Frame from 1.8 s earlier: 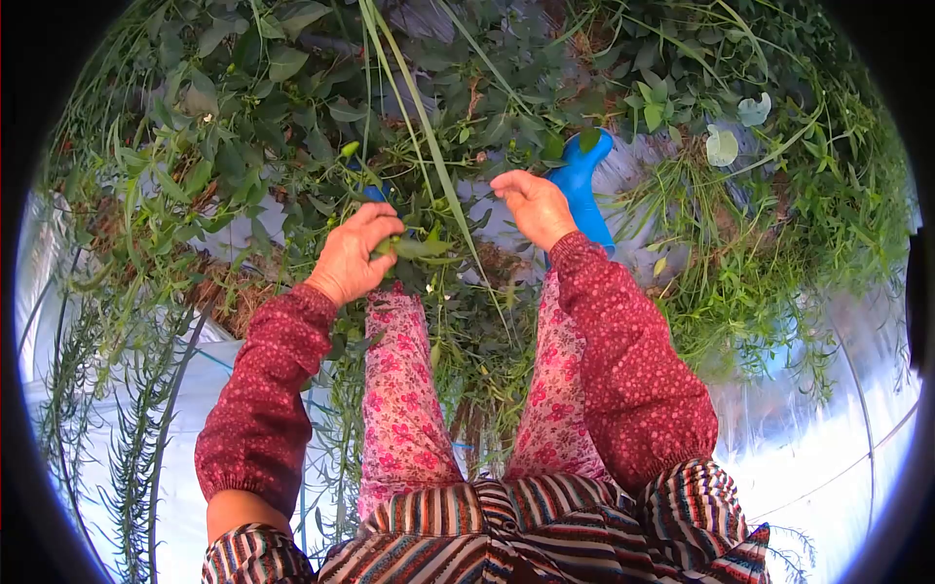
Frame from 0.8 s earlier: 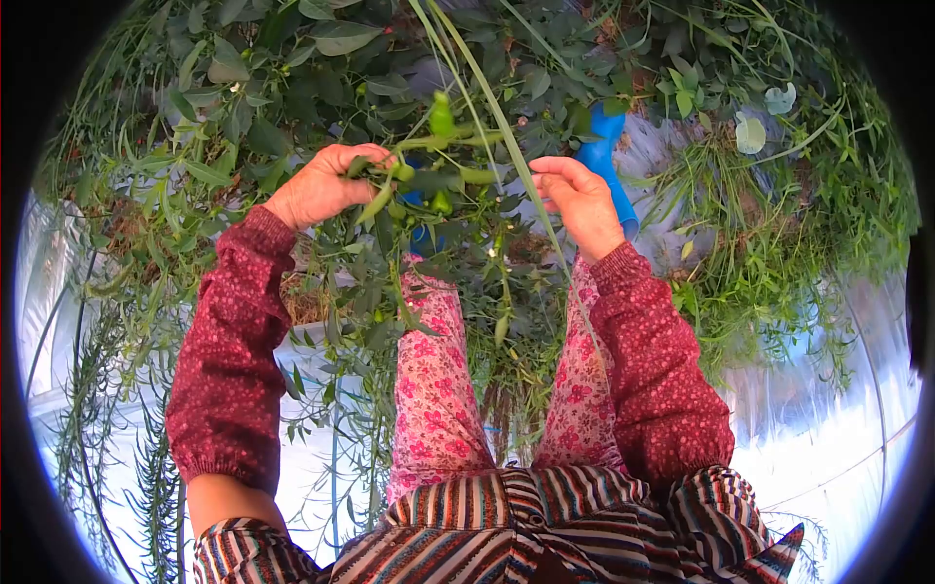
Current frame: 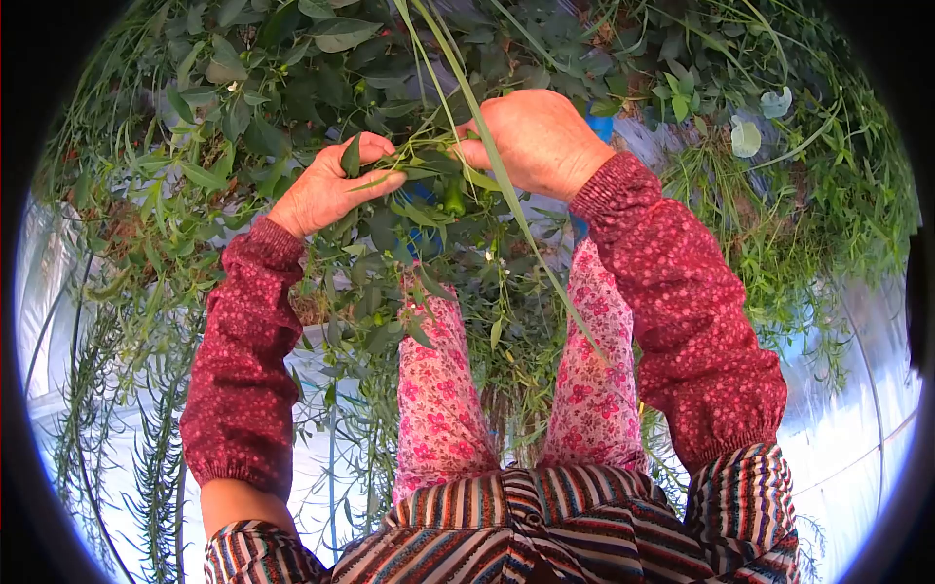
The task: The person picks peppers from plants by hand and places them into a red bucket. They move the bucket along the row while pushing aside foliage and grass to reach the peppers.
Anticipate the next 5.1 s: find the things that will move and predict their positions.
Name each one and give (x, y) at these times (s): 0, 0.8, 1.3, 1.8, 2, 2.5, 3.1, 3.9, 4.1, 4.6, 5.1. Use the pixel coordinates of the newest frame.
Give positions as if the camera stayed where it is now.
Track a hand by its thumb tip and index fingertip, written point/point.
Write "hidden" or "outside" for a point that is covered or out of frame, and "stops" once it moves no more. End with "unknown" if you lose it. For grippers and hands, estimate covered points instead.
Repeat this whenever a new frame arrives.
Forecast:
handful of green peppers: hidden hidden (489, 332) (512, 318) (522, 313) (547, 297) (505, 150) (619, 198) (626, 204) (671, 189) (564, 257)
leafy pepper plant: (435, 168) (474, 169) (495, 183) (495, 183) (523, 186) (509, 124) (510, 101) (713, 156) (707, 164) (675, 161) (618, 183)
left hand: (395, 189)/(405, 171) (425, 155)/(427, 116) (440, 308)/(445, 295) (438, 247)/(458, 193) (437, 236)/(452, 202) (384, 170)/(386, 159) (372, 169)/(373, 173) (507, 228)/(485, 195) (531, 214)/(526, 192) (545, 201)/(553, 194) (523, 267)/(527, 249)
right hand: (468, 160)/(484, 147) (492, 174)/(475, 172) (514, 310)/(507, 301) (482, 208)/(476, 191) (472, 242)/(481, 238) (523, 255)/(517, 263) (501, 165)/(495, 146) (644, 214)/(610, 163) (635, 213)/(623, 177) (668, 175)/(672, 159) (554, 225)/(532, 208)

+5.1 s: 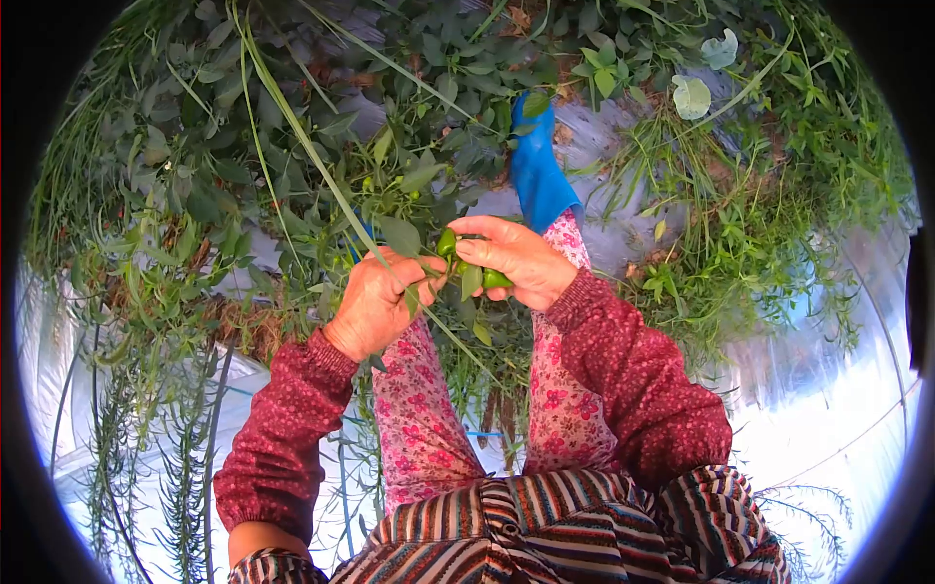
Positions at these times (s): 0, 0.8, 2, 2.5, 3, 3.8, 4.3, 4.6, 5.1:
handful of green peppers: (485, 272) (496, 239) (395, 301) (522, 285) (590, 248) hidden hidden hidden hidden
pepper plant with dried leaves: hidden (438, 107) (430, 83) (395, 236) (392, 287) (337, 301) (327, 328) (351, 314) (373, 300)
left hand: (442, 289)/(443, 272) (374, 326)/(376, 321) (395, 140)/(370, 95) (320, 236)/(339, 222) (348, 259)/(354, 237) (300, 318)/(333, 241) (319, 260)/(342, 241) (345, 253)/(356, 235) (327, 235)/(347, 229)
right hand: (463, 244)/(450, 227) (481, 226)/(483, 215) (397, 309)/(389, 292) (475, 294)/(461, 286) (609, 240)/(576, 218) (434, 120)/(420, 116) (299, 312)/(310, 276) (364, 366)/(377, 351) (452, 267)/(444, 268)

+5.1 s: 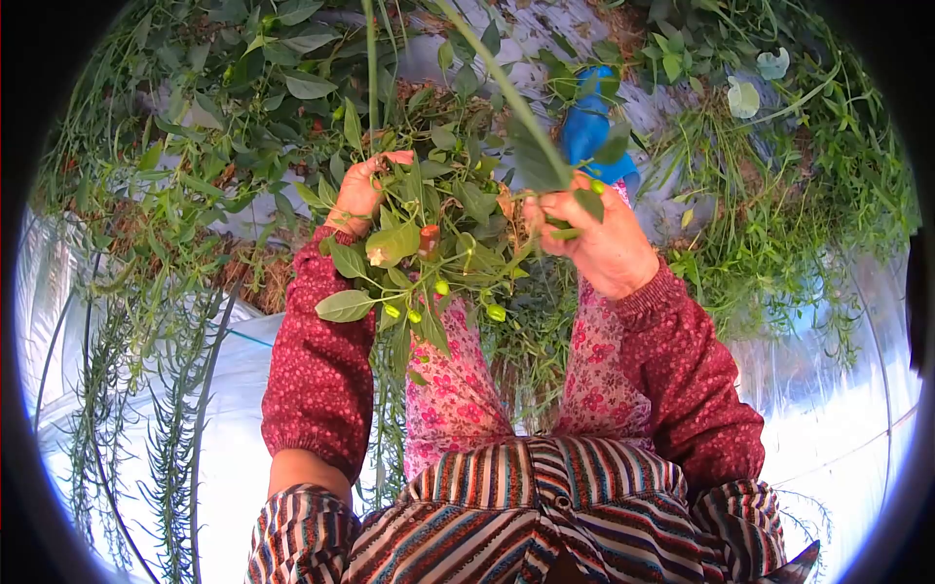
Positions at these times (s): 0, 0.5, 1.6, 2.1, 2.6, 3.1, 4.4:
handful of green peppers: hidden hidden hidden hidden (537, 60) (597, 158) (667, 182)
pepper plant with dried leaves: (424, 234) (418, 226) (416, 221) (404, 229) (420, 232) (397, 200) (419, 204)
left hand: (381, 161)/(403, 158) (388, 167)/(406, 165) (378, 166)/(402, 152) (360, 161)/(374, 155) (372, 165)/(389, 153) (357, 166)/(375, 150) (363, 156)/(384, 139)
right hand: (549, 193)/(538, 194) (432, 270)/(441, 233) (511, 87)/(512, 86) (424, 135)/(422, 131) (544, 47)/(533, 52) (581, 124)/(564, 117) (687, 171)/(669, 160)

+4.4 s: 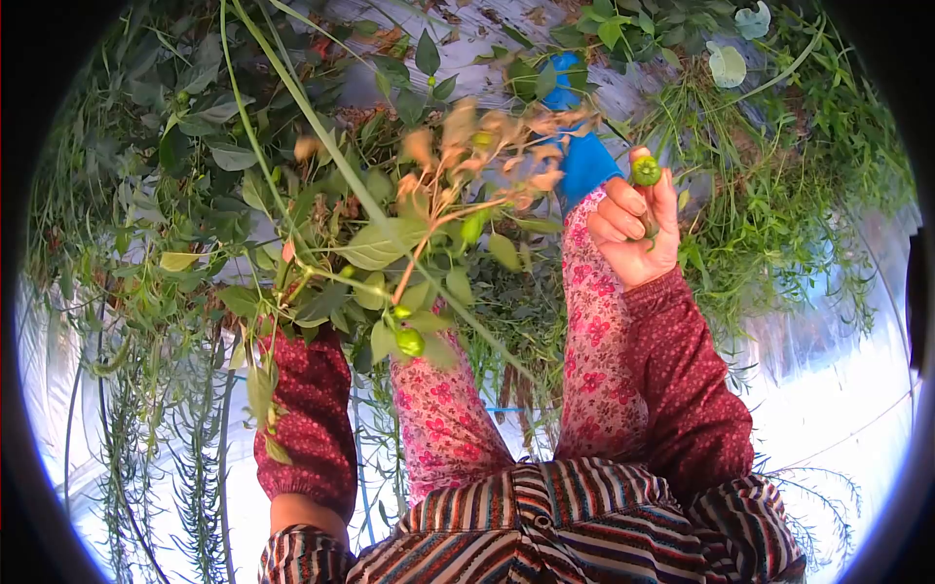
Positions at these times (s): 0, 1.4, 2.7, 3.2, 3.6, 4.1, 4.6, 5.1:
handful of green peppers: (646, 190) hidden (469, 257) (457, 249) (463, 235) (525, 202) (565, 121) hidden
pepper plant with dried leaves: (380, 248) (389, 252) (381, 220) (392, 207) (387, 203) (425, 213) (426, 188) (416, 170)
small pepper sprig: hidden (536, 71) (536, 71) (536, 71) (536, 71) (536, 71) (536, 71) (525, 51)
left hand: (313, 209)/(331, 186) (317, 246)/(344, 222) (430, 270)/(454, 215) (435, 266)/(445, 215) (443, 254)/(436, 231) (434, 223)/(423, 229) (432, 177)/(414, 175) (450, 195)/(452, 169)
right hand: (668, 172)/(645, 163) (447, 313)/(443, 308) (445, 261)/(450, 252) (451, 251)/(449, 250) (448, 241)/(447, 231) (534, 174)/(517, 179) (547, 116)/(549, 114) (531, 77)/(542, 63)

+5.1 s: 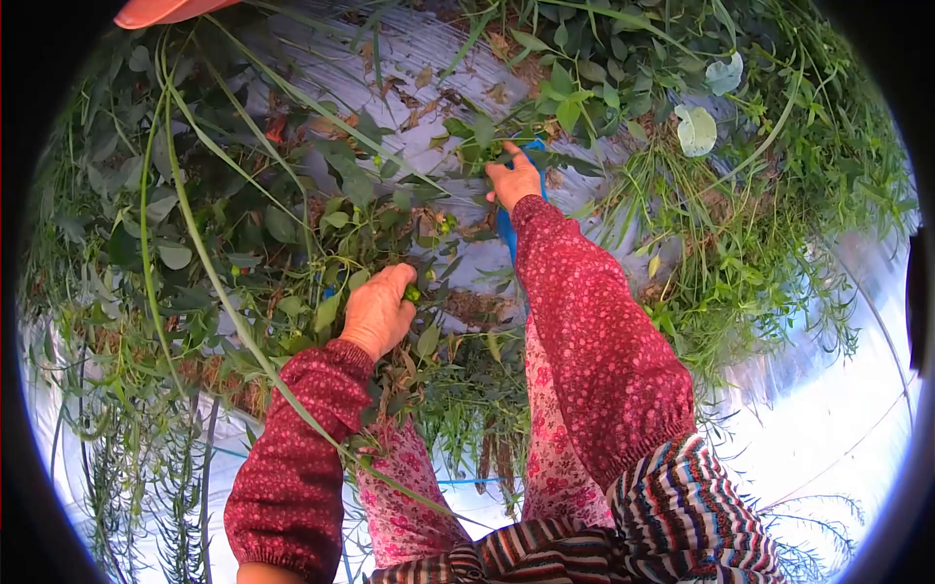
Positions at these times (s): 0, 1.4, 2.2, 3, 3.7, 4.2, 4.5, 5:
leafy pepper plant: hidden hidden (169, 253) (169, 253) (169, 253) (182, 285) (186, 291) (177, 294)
left hand: (407, 301)/(408, 275) (478, 206)/(479, 185) (355, 117)/(350, 104) (178, 402)/(174, 386) (111, 369)/(104, 349) (197, 336)/(197, 321) (197, 365)/(184, 344) (187, 356)/(171, 345)
right hand: (490, 163)/(502, 144) (497, 219)/(491, 216) unknown

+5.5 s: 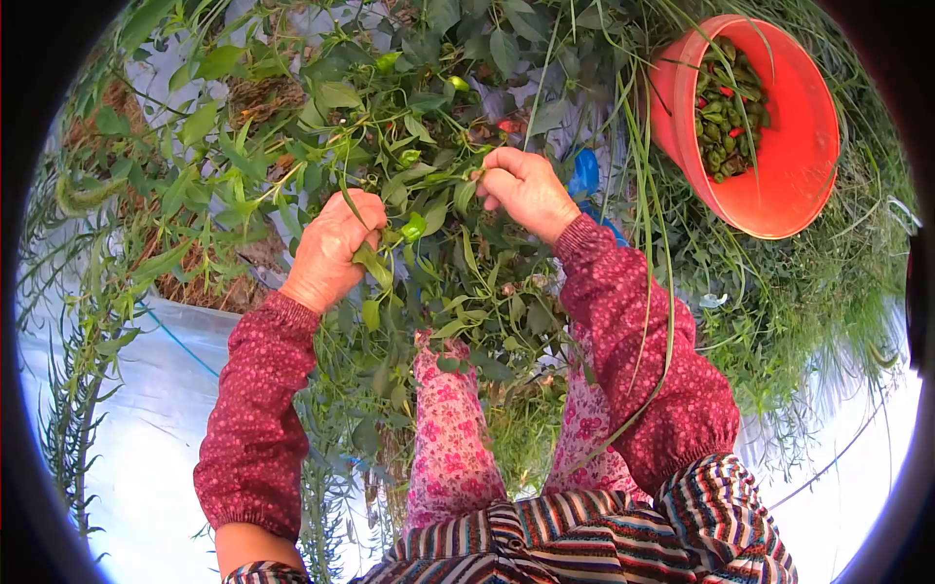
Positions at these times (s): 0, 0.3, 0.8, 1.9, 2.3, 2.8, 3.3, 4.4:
handful of green peppers: hidden hidden hidden hidden hidden (463, 193) (526, 214) hidden
leafy pepper plant: (406, 182) (416, 192) (435, 190) (389, 200) (386, 202) (387, 207) (390, 213) (428, 238)
left hand: (364, 244)/(381, 220) (377, 249)/(397, 220) (402, 256)/(426, 235) (398, 255)/(411, 238) (403, 234)/(408, 222) (393, 239)/(393, 226) (397, 233)/(399, 220) (415, 284)/(434, 259)
right hand: (484, 179)/(481, 179) (485, 258)/(471, 265) (451, 282)/(441, 271) (411, 178)/(419, 157) (424, 204)/(408, 168) (438, 170)/(432, 168) (503, 184)/(488, 184) (452, 289)/(445, 276)

